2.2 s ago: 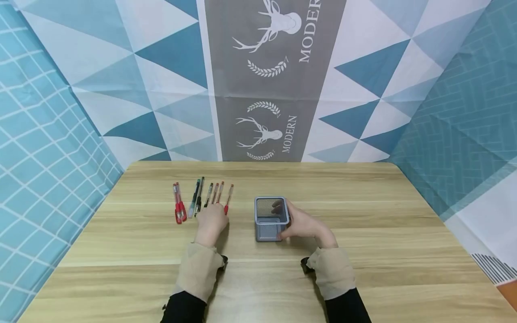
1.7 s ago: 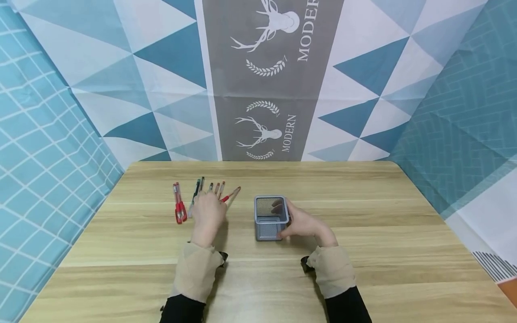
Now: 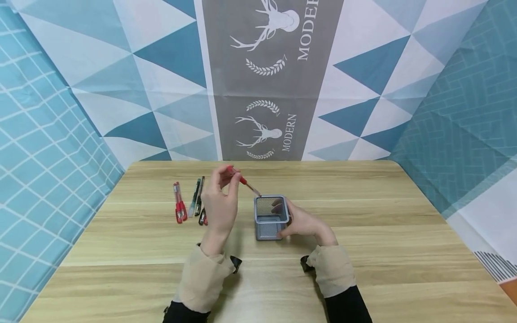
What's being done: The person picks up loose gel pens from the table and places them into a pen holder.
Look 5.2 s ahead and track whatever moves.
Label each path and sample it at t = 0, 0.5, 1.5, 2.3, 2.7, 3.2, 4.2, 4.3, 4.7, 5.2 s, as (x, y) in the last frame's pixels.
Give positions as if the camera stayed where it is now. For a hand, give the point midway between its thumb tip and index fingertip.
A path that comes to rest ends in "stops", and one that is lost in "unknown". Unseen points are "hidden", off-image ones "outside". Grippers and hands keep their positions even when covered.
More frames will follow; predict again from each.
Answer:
red gel pen: (244, 181) (255, 196) (258, 206) (260, 206) (258, 201) (259, 206) stops
left hand: (231, 170) (249, 181) (257, 190) (256, 189) (255, 190) (241, 184) (208, 211) stops

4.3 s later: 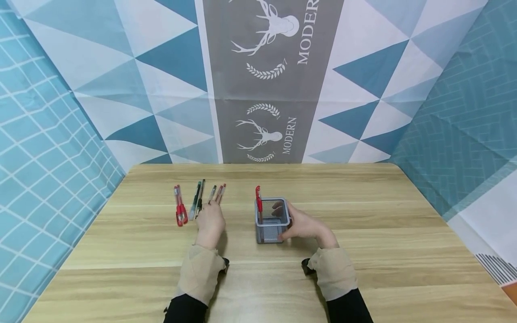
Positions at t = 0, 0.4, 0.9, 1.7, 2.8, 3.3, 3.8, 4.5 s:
red gel pen: (221, 197) (220, 198) (222, 203) (218, 194) (228, 188) (234, 187) (256, 196) (262, 208)
left hand: (208, 214) (209, 213) (207, 216) (202, 197) (210, 173) (214, 168) (243, 179) (258, 192)

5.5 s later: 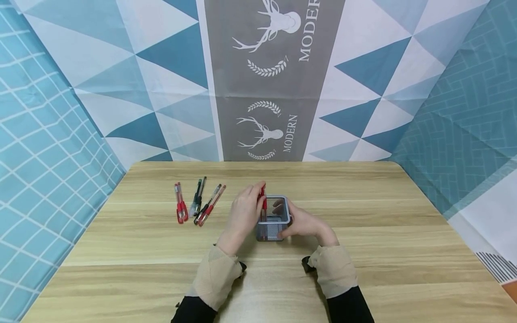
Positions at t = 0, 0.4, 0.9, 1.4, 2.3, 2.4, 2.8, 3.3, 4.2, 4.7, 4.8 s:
red gel pen: (212, 205) (212, 205) (212, 205) (212, 205) (219, 196) (219, 196) (219, 199) (217, 195) (231, 174) (248, 181) (253, 184)
left hand: (261, 190) (242, 184) (213, 201) (206, 210) (204, 214) (204, 214) (204, 209) (203, 191) (214, 167) (232, 170) (237, 172)

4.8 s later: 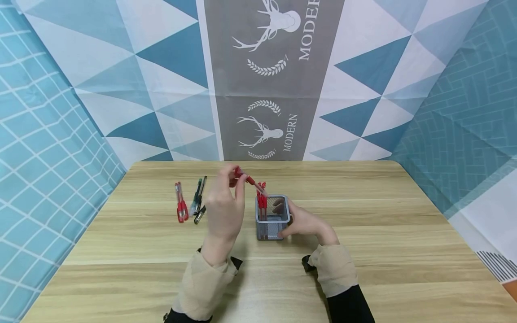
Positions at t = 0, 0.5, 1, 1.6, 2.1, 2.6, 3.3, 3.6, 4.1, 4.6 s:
red gel pen: (250, 180) (268, 195) (270, 201) (269, 202) (268, 196) (268, 197) (269, 200) (267, 197) (269, 205) (269, 205)
left hand: (237, 171) (260, 180) (266, 186) (265, 190) (264, 192) (265, 193) (267, 193) (265, 192) (236, 184) (211, 196)

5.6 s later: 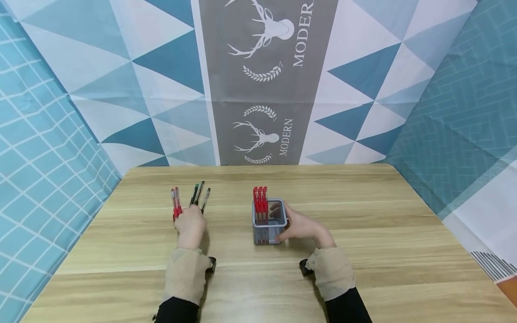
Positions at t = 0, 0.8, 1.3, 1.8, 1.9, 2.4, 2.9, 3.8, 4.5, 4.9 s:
black gel pen: (204, 204) (204, 205) (199, 197) (202, 188) (202, 187) (211, 190) (223, 199) (245, 199) (255, 196) (268, 204)
left hand: (189, 219) (189, 223) (184, 205) (190, 185) (192, 182) (198, 177) (210, 175) (231, 178) (243, 180) (262, 189)

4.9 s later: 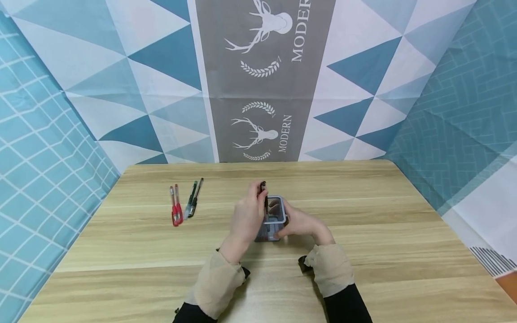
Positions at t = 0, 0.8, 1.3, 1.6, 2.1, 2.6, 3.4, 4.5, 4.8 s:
left hand: (260, 187) (266, 195) (262, 195) (262, 195) (265, 195) (264, 194) (237, 180) (188, 210) (186, 213)

